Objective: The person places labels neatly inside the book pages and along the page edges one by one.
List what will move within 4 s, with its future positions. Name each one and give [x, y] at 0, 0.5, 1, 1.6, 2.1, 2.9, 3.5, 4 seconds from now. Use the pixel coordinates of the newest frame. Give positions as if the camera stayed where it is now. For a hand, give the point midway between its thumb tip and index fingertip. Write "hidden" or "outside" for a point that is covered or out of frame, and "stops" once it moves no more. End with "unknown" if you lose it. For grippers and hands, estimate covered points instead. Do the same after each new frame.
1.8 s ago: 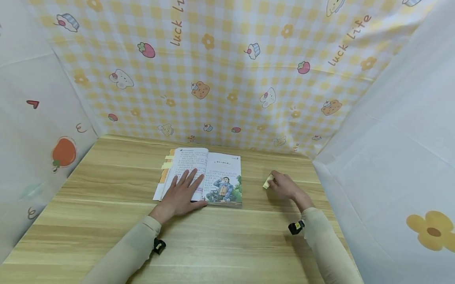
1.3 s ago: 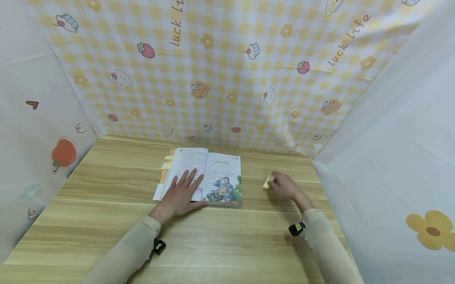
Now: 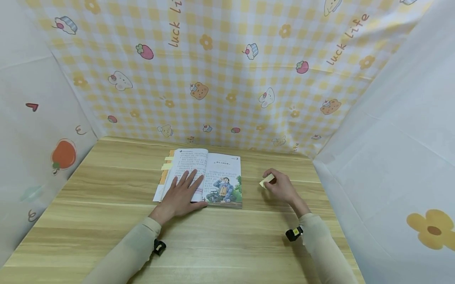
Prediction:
pale yellow sticky label: [267, 180] [264, 181] [260, 181] [255, 181] [251, 180] [245, 178] [242, 176] [241, 176]
right hand: [262, 182] [258, 182] [253, 182] [248, 184] [244, 182] [238, 180] stops

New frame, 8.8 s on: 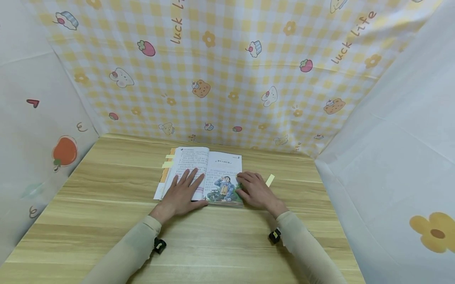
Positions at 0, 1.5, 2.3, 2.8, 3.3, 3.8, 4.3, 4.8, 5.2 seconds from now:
right hand: [233, 185] [232, 186] [237, 186] [238, 186] [243, 186] [247, 188] [248, 190] stops

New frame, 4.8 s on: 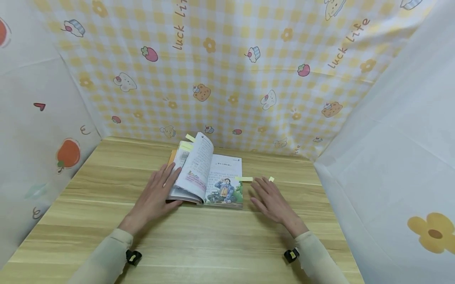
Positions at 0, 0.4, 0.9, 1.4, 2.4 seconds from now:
illustrated paperback book: [206, 175] [206, 176] [205, 177] [206, 176] [220, 178]
left hand: [177, 186] [172, 185] [170, 182] [173, 179] [207, 186]
right hand: [250, 192] [251, 192] [253, 191] [256, 192] [263, 196]

